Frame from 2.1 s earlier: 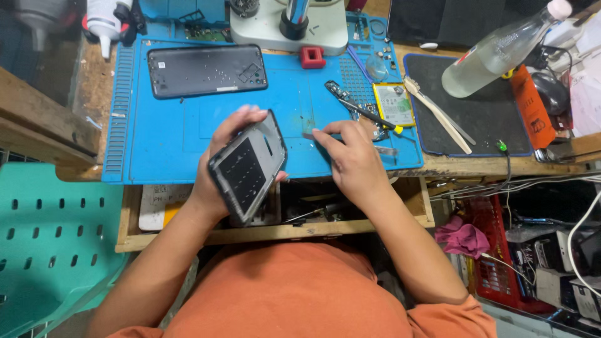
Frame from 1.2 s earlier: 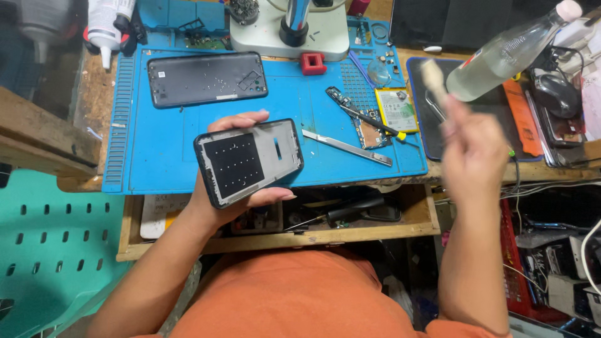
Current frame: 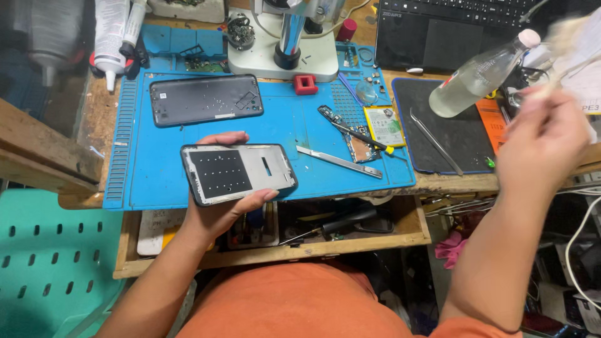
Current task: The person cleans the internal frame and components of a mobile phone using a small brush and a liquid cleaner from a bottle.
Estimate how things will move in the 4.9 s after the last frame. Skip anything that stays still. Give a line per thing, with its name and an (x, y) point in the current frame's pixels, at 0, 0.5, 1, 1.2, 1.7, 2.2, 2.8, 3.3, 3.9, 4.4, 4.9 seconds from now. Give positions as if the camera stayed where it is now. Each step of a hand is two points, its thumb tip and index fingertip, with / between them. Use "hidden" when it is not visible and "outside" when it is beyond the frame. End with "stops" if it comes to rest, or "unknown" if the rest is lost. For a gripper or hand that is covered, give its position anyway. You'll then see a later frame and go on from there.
phone inner frame: (239, 172) (244, 150) (252, 145) (256, 151) (259, 168) (247, 162) (238, 174) (236, 172) (240, 177) (230, 170) (231, 167)
cream toothbrush: (554, 75) (521, 64) (417, 142) (378, 158) (377, 160) (474, 115) (509, 88) (309, 143) (292, 150) (320, 163) (295, 157)
clear bottle with pink cap: (478, 78) (481, 70) (396, 123) (380, 135) (377, 116) (435, 111) (474, 82) (460, 87) stops
left hand: (273, 194)/(232, 140) (272, 192)/(193, 109) (263, 175)/(200, 109) (268, 184)/(202, 115) (256, 190)/(214, 123) (258, 205)/(186, 135) (264, 209)/(201, 184) (263, 207)/(193, 173) (270, 208)/(208, 175) (242, 207)/(196, 167) (242, 206)/(195, 163)
right hand: (526, 105)/(522, 99) (454, 79)/(511, 43) (386, 144)/(398, 98) (372, 163)/(351, 122) (364, 136)/(322, 125) (415, 130)/(453, 89) (459, 95)/(524, 65) (327, 163)/(303, 141) (307, 164)/(287, 142) (329, 169)/(305, 164) (304, 163)/(280, 169)

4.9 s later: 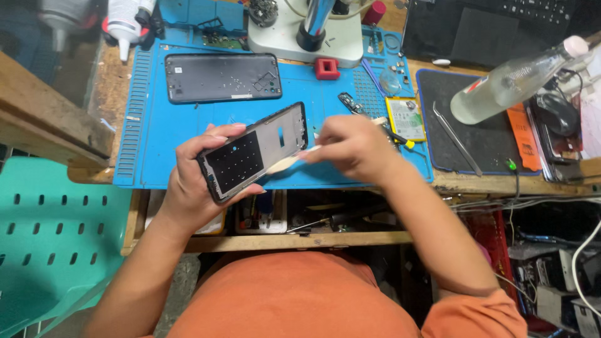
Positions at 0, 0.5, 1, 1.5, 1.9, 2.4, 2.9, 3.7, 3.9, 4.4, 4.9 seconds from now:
phone inner frame: (255, 152) (254, 151) (252, 149) (254, 150) (248, 147) (251, 146) (254, 145) (256, 144) (257, 145) (256, 141) (240, 138)
cream toothbrush: (324, 146) (334, 138) (312, 150) (348, 132) (357, 126) (361, 141) (331, 144) (288, 166) (317, 145) (295, 161) (347, 122)
left hand: (263, 193)/(221, 145) (263, 194)/(217, 142) (263, 189)/(217, 142) (262, 191)/(215, 143) (261, 183)/(211, 134) (263, 182)/(214, 133) (266, 193)/(219, 140) (266, 175)/(220, 136) (268, 184)/(221, 138) (268, 181)/(219, 136) (258, 166)/(193, 117)
right hand: (328, 153)/(304, 157) (332, 151)/(308, 154) (328, 148)/(303, 154) (334, 145)/(318, 144) (354, 130)/(332, 133) (359, 149)/(334, 145) (312, 153)/(295, 156) (293, 163)/(272, 175) (291, 161)/(272, 165) (293, 172)/(283, 176) (368, 155)/(340, 126)

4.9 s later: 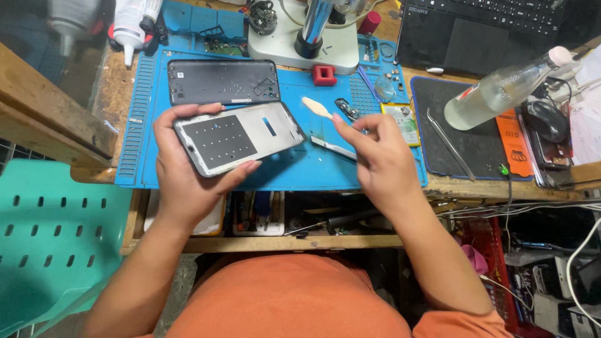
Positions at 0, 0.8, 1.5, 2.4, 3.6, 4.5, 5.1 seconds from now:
phone inner frame: (240, 137) (261, 155) (259, 169) stops
cream toothbrush: (346, 123) (328, 177) (348, 207) (288, 158) (355, 208) (310, 174) (370, 205)
left hand: (258, 165)/(195, 115) (250, 152)/(188, 90) (268, 196)/(277, 190) (270, 193)/(279, 191) (269, 193)/(276, 193) (270, 193)/(275, 192) (263, 191)/(273, 191)
right hand: (366, 156)/(338, 126) (322, 195)/(319, 153) (378, 237)/(343, 206) (301, 179)/(276, 151) (374, 219)/(335, 196) (319, 186)/(284, 165) (403, 227)/(366, 201)

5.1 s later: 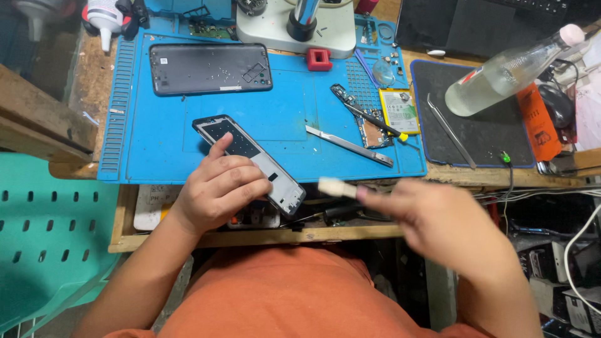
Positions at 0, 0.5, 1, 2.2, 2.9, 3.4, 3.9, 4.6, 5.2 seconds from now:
phone inner frame: (252, 161) (246, 163) (242, 156) (241, 153) (242, 151) (245, 149) stops
cream toothbrush: (368, 195) (373, 137) stops
silver utility knife: (349, 146) (349, 146) (323, 127) (351, 122) (340, 136) (342, 147) (336, 140) (347, 138) (338, 136)
left hand: (257, 183)/(267, 183) (252, 196)/(257, 189) (257, 216)/(245, 177) (268, 212)/(242, 173) (269, 207)/(246, 168) (274, 205)/(253, 164) stops
right hand: (403, 217)/(365, 191) (338, 149)/(332, 126) (298, 132)/(279, 116) (276, 110)/(275, 105) (265, 144)/(263, 142) (276, 173)/(270, 170) (264, 142)/(260, 137) (275, 147)/(272, 142) (265, 138)/(264, 136)

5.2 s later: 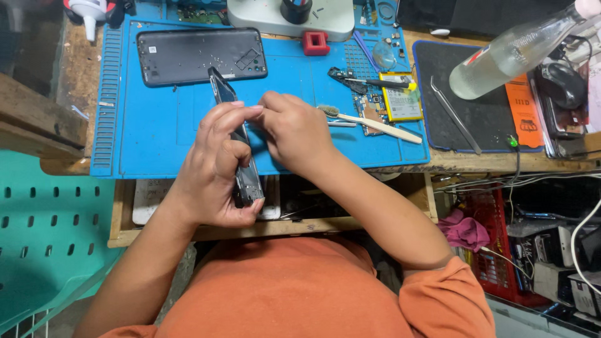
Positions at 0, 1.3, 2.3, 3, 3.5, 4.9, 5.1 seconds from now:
cream toothbrush: (373, 124) (373, 124) (373, 124) (373, 124) (373, 124) (321, 173) (316, 186)
silver utility knife: (334, 123) (369, 138) (321, 94) (326, 99) (321, 104) (363, 101) (363, 101)
right hand: (258, 127)/(257, 126) (283, 134)/(293, 129) (252, 107)/(242, 99) (253, 103)/(241, 95) (250, 100)/(243, 91) (320, 180)/(304, 157) (321, 202)/(302, 166)

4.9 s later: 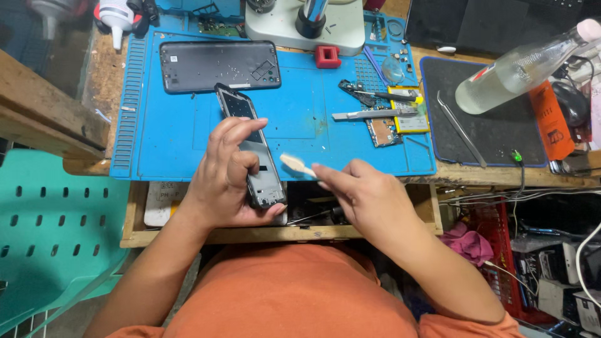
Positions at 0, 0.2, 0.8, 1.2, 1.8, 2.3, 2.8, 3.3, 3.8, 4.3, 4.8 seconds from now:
phone inner frame: (253, 147) (253, 150) (252, 149) (253, 149) (252, 167) (257, 167) (238, 170) (231, 166) (229, 167) (232, 170) (231, 155)
cream toothbrush: (333, 181) (329, 193) (290, 153) (281, 137) (391, 155) (337, 150) (314, 153) (290, 134) (303, 145) (290, 129) (326, 131)
left hand: (286, 200)/(252, 163) (288, 200)/(254, 165) (292, 199)/(253, 163) (292, 199)/(254, 165) (255, 245)/(233, 166) (295, 208)/(242, 157) (272, 205)/(224, 143) (267, 198)/(216, 152) (261, 198)/(213, 152) (264, 199)/(215, 153) (213, 178)/(193, 117)
right hand: (330, 188)/(316, 165) (331, 209)/(314, 174) (294, 168)/(275, 120) (285, 154)/(274, 112) (406, 188)/(382, 146) (348, 175)/(319, 141) (326, 174)/(301, 145) (309, 157)/(280, 129) (322, 167)/(290, 139) (309, 143)/(272, 121) (347, 151)/(318, 127)

